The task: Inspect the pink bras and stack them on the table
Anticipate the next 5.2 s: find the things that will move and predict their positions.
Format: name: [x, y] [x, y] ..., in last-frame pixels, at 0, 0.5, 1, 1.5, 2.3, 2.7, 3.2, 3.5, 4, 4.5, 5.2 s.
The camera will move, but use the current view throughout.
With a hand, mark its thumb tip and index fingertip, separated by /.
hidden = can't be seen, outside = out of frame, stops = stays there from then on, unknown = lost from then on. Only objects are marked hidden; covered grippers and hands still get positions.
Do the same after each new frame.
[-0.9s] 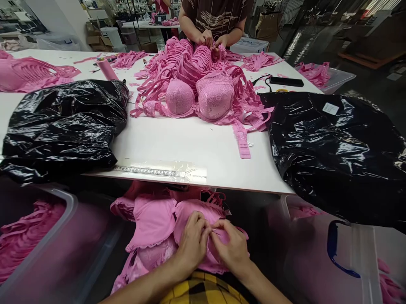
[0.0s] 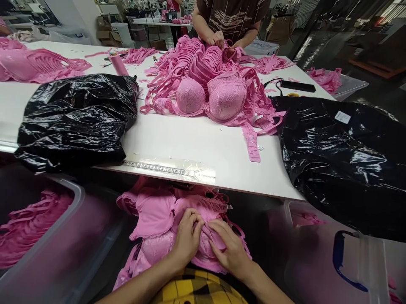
left hand: [201, 219]/[204, 226] [200, 218]/[203, 225] [202, 218]/[205, 224] [198, 235]/[207, 231] [203, 252]/[215, 252] [204, 250]/[215, 250] [199, 236]/[205, 237] [198, 234]/[204, 237] [199, 233]/[200, 235] [201, 237]/[206, 243] [202, 234]/[207, 239]
right hand: [213, 238]/[207, 225] [211, 229]/[201, 223] [210, 219]/[203, 220] [206, 218]/[205, 218] [216, 236]/[205, 235] [217, 233]/[207, 232] [213, 234]/[204, 236] [214, 235]/[205, 237] [211, 234]/[206, 235] [211, 234]/[206, 240] [211, 233]/[208, 235]

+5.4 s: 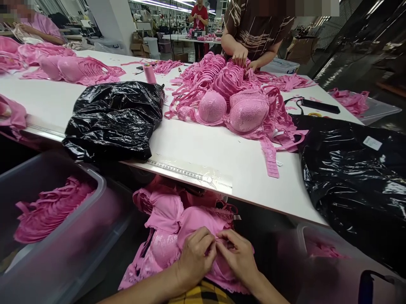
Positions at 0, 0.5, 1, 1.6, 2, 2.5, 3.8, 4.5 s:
pink padded bra: [187, 223] [186, 221] [185, 220] [187, 220] [184, 220] [182, 220] [180, 219] [185, 221]
left hand: [211, 240]/[215, 247] [210, 239]/[215, 245] [209, 237]/[213, 243] [211, 240]/[217, 246] [209, 240]/[214, 245] [208, 249]/[215, 253] [203, 232]/[209, 239] [202, 240]/[209, 240]
right hand: [220, 241]/[217, 240] [214, 237]/[215, 235] [212, 233]/[217, 229] [212, 234]/[217, 241] [215, 244]/[213, 235] [208, 238]/[213, 242] [208, 233]/[209, 241] [201, 237]/[200, 231]

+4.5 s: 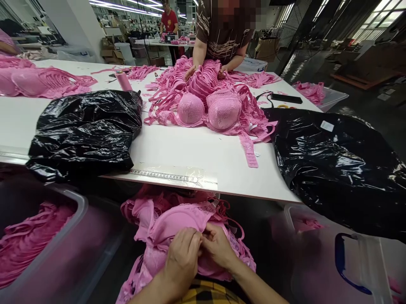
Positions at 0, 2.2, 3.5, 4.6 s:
pink padded bra: [176, 225] [173, 220] [171, 227] [176, 234]
right hand: [193, 239]/[193, 233] [191, 232]/[196, 237] [199, 239]/[194, 243] [193, 246]/[207, 254]

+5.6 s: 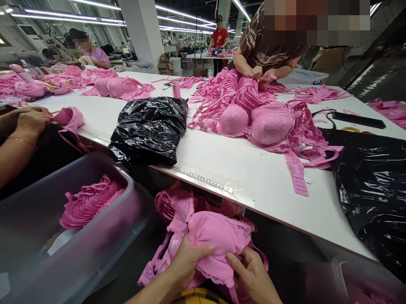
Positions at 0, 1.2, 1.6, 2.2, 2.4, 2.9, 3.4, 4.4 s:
pink padded bra: [208, 237] [216, 244] [212, 243] [214, 246] [214, 243] [216, 243] [211, 249] [217, 254]
left hand: [214, 242]/[212, 222] [234, 278]/[238, 265] [207, 228]/[208, 233] [216, 251]/[215, 262] [210, 237]/[205, 250] [210, 242]/[208, 237] [218, 263]/[216, 253] [221, 268]/[216, 268]
right hand: [228, 252]/[229, 263] [225, 262]/[222, 274] unknown

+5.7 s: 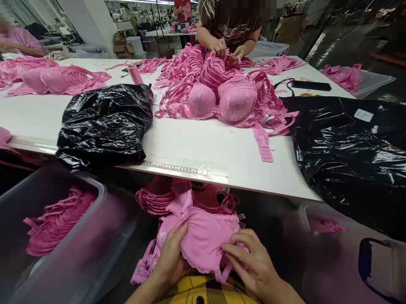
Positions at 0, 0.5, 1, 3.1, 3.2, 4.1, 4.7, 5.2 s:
pink padded bra: [203, 232] [204, 235] [204, 224] [205, 224] [205, 223] [203, 224] [196, 223] [200, 228]
left hand: [190, 222]/[193, 217] [201, 231]/[202, 225] [200, 223]/[197, 210] [199, 218]/[198, 214] [199, 218]/[200, 215] unknown
right hand: [233, 250]/[222, 246] [226, 264]/[219, 267] [222, 237]/[223, 249] unknown

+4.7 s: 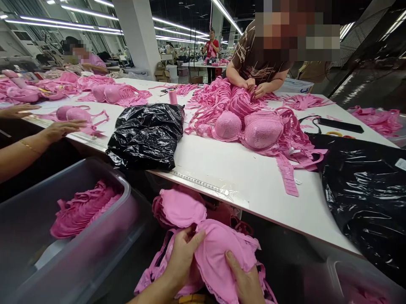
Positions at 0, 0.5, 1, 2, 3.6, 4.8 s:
black plastic bag with white label: [368, 204] [368, 204] [368, 204] [368, 204] outside hidden
left hand: [206, 232]/[207, 227] [212, 241]/[212, 237] [210, 252]/[208, 246] [189, 242]/[194, 243] unknown
right hand: [229, 251]/[230, 239] [232, 253]/[232, 243] [232, 269]/[235, 283] [238, 244]/[236, 245] outside unknown

